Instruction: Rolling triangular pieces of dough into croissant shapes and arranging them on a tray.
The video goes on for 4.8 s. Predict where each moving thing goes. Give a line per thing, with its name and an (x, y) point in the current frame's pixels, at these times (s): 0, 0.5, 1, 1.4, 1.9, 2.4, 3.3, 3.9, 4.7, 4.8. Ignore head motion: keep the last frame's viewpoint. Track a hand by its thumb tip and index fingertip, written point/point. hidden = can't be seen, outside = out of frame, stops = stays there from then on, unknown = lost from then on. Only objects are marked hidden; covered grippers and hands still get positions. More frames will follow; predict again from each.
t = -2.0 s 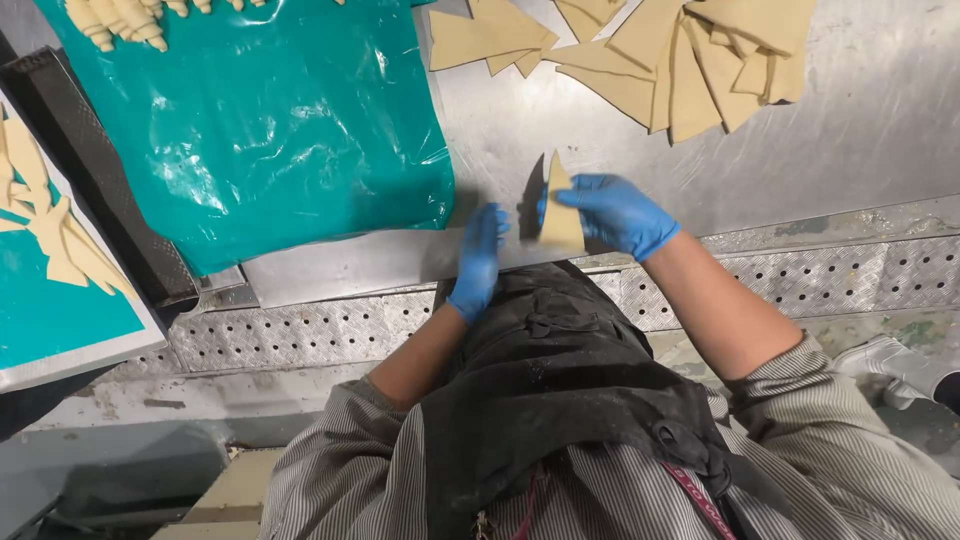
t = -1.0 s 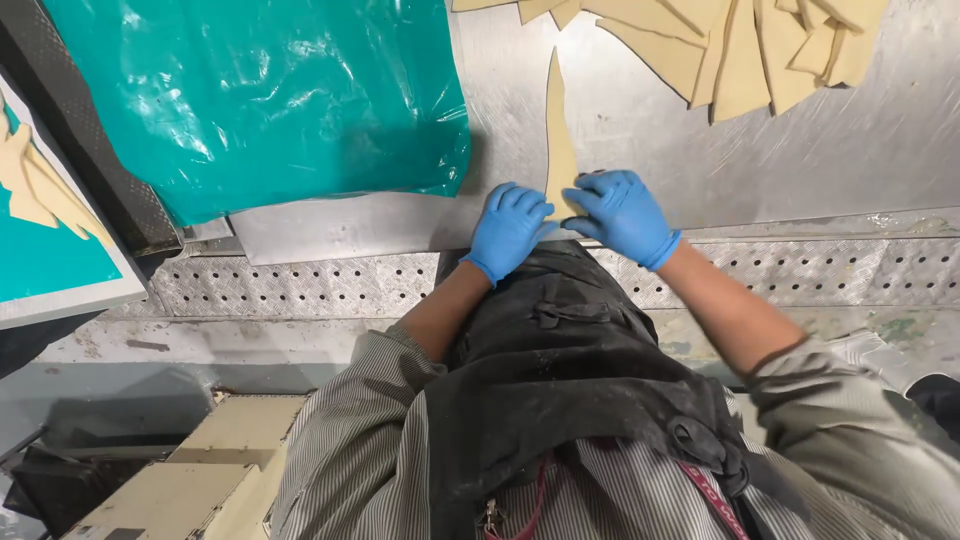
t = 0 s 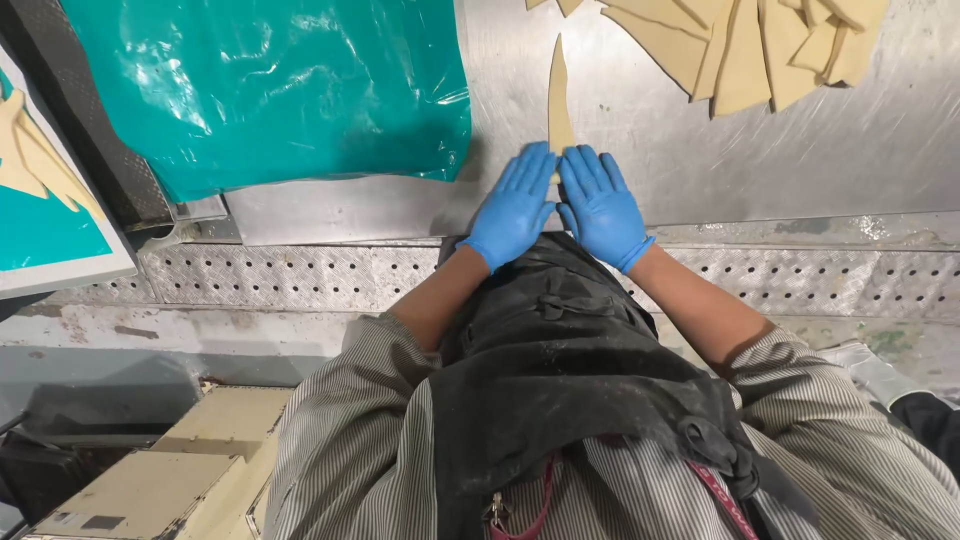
dough triangle for a croissant: (559, 127) (557, 107) (645, 178) (697, 220) (740, 234) (699, 205) (604, 184) outside outside outside
left hand: (552, 208)/(551, 157) (525, 186)/(507, 143) (592, 199)/(612, 166) (643, 226)/(662, 197) (663, 216)/(682, 198) (649, 192)/(658, 175) (574, 179)/(578, 154) outside outside outside
right hand: (561, 212)/(563, 164) (549, 160)/(542, 131) (690, 179)/(661, 130) (750, 235)/(713, 172) (773, 260)/(747, 195) (770, 257)/(730, 191) (643, 202)/(607, 161) outside outside outside

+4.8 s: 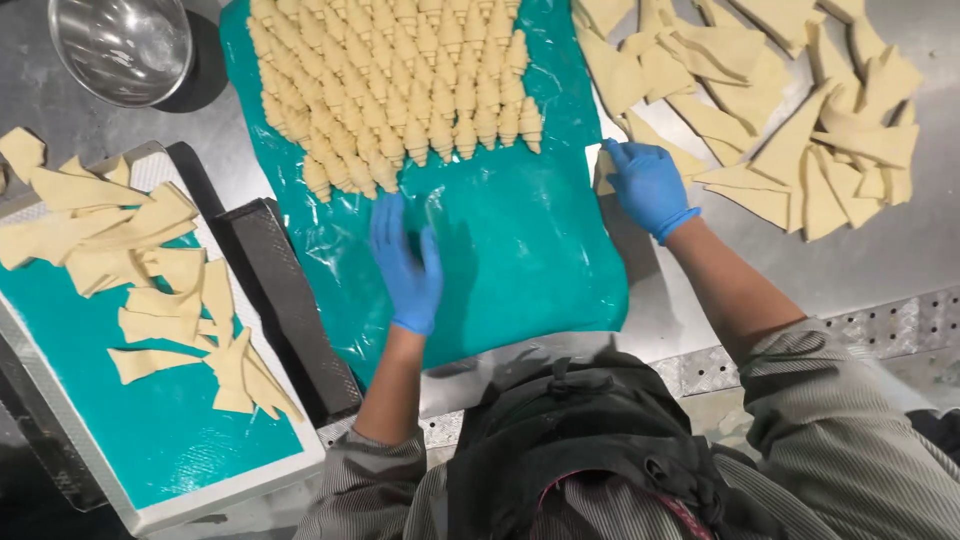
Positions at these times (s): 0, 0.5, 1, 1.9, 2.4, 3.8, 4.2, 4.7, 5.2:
dough triangle for a croissant: (609, 171) (660, 231) (700, 292) (660, 274) (658, 286) (662, 266) (733, 333) (818, 367) (830, 372)
left hand: (431, 230)/(397, 199) (627, 258)/(676, 272) (699, 318)/(699, 307) (721, 362)/(714, 312) (670, 344)/(665, 331) (681, 353)/(655, 322) (727, 361)/(718, 333) (789, 398)/(791, 368) (787, 395)/(779, 369)
right hand: (611, 177)/(606, 146) (683, 252)/(689, 235) (714, 272)/(691, 276) (656, 242)/(648, 228) (692, 337)/(684, 324) (667, 308)/(656, 290) (775, 340)/(734, 310) (885, 380)/(835, 341) (884, 389)/(825, 348)

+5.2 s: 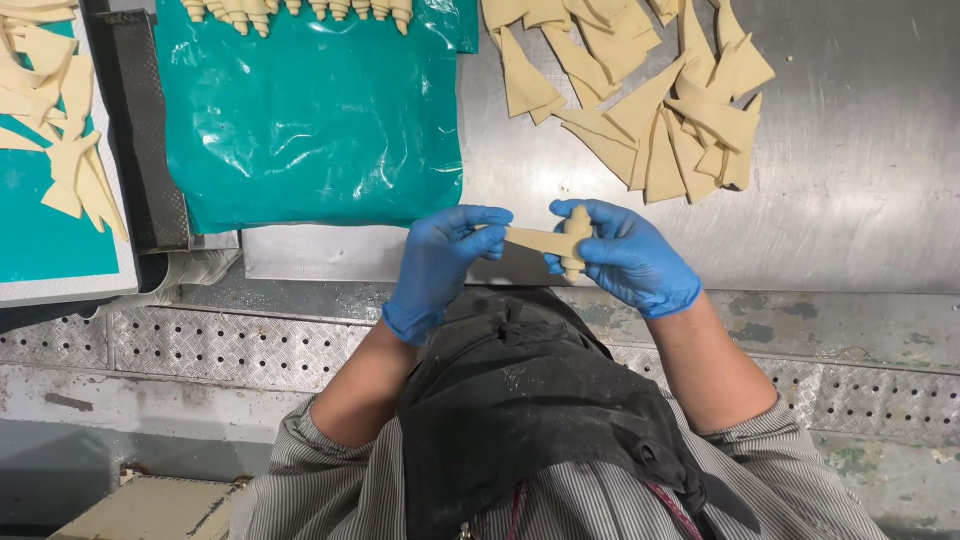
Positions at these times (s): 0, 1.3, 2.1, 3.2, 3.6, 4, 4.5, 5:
dough triangle for a croissant: (561, 241) (283, 8) (278, 12) (278, 12) (278, 12) (278, 12) hidden hidden
dough triangle for a croissant: (525, 83) (525, 83) (519, 68) (512, 156) (590, 164) (535, 188) (532, 204) (511, 209)
misshapen dough triangle: hidden hidden (522, 75) (500, 146) (495, 146) (523, 57) stops
left hand: (501, 236)/(509, 220) (263, 4)/outside (287, 47)/outside (526, 195)/(518, 162) (496, 149)/(503, 135) (541, 187)/(555, 197) (503, 247)/(493, 229) (522, 298)/(532, 249)
right hand: (583, 246)/(556, 212) (266, 1)/outside (512, 71)/(525, 46) (527, 176)/(522, 161) (627, 160)/(607, 160) (540, 213)/(541, 191) (532, 190)/(521, 186) (501, 147)/(495, 152)

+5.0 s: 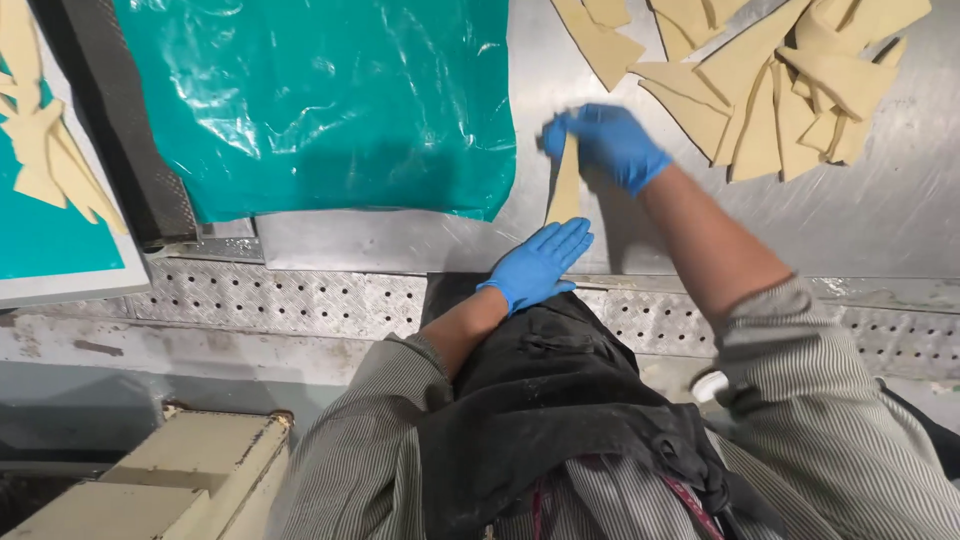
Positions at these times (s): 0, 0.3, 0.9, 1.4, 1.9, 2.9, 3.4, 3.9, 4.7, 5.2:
dough triangle for a croissant: (566, 187) (561, 180) (562, 192) (564, 180) (565, 170) (614, 273) (637, 294) (635, 280) (412, 138) outside
left hand: (573, 289)/(588, 236) (574, 295)/(595, 244) (550, 249)/(547, 239) (548, 265)/(556, 222) (536, 253)/(526, 208) (558, 279)/(571, 265) (561, 270)/(575, 245) (583, 272)/(593, 252) (394, 130)/(392, 107) outside
right hand: (563, 120)/(553, 123) (560, 84)/(566, 74) (574, 246)/(568, 228) (561, 265)/(567, 224) (558, 243)/(552, 205) (633, 270)/(611, 229) (658, 294)/(628, 248) (651, 291)/(620, 243) (423, 137)/(407, 108) outside

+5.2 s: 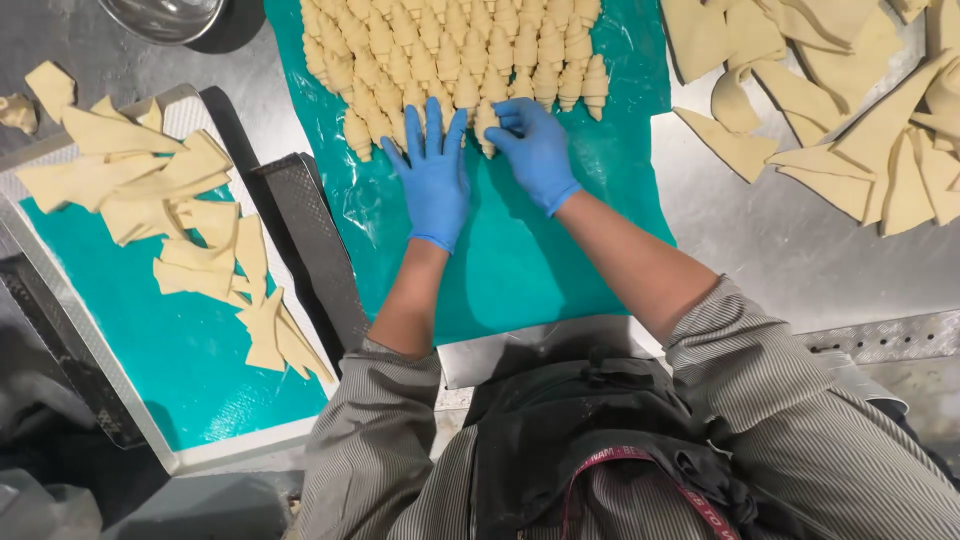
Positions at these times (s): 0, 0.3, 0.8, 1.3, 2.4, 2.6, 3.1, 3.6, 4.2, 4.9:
dough triangle for a croissant: (734, 147) (734, 147) (721, 144) (732, 266) (725, 262) (727, 273) (716, 278) (722, 265) (737, 260) (847, 373)
left hand: (458, 154)/(461, 111) (483, 163)/(487, 108) (531, 217)/(518, 183) (725, 256)/(746, 251) (747, 358)/(749, 305) (752, 358)/(762, 311) (703, 321)/(698, 312) (704, 339)/(711, 301) (718, 348)/(710, 308) (801, 381)/(810, 349)
right hand: (487, 132)/(495, 111) (510, 129)/(515, 107) (735, 161)/(754, 141) (754, 257)/(735, 258) (726, 208)/(709, 207) (728, 227)/(723, 208) (729, 323)/(732, 312) (724, 337)/(730, 297) (728, 316)/(719, 286) (844, 346)/(805, 317)

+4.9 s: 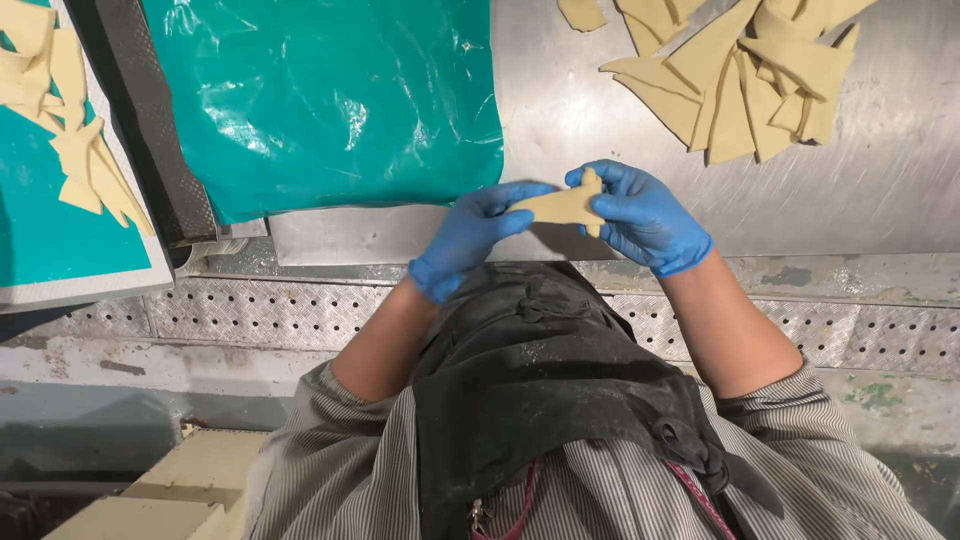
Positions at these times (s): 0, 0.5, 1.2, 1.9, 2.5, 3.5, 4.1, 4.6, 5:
misshapen dough triangle: (582, 12) (582, 12) (582, 12) (582, 12) (582, 12) outside outside hidden hidden
dough triangle for a croissant: (567, 206) (555, 224) (556, 214) (482, 185) outside outside stops
left hand: (535, 219)/(555, 195) (503, 233)/(516, 209) (513, 216)/(520, 199) (468, 174)/(466, 156) outside (412, 80)/(411, 53) (388, 79)/(403, 69) outside/(514, 1) outside
right hand: (595, 202)/(574, 179) (588, 223)/(565, 196) (567, 220)/(545, 188) (491, 189)/(475, 163) outside outside outside outside (805, 137)/(801, 127)

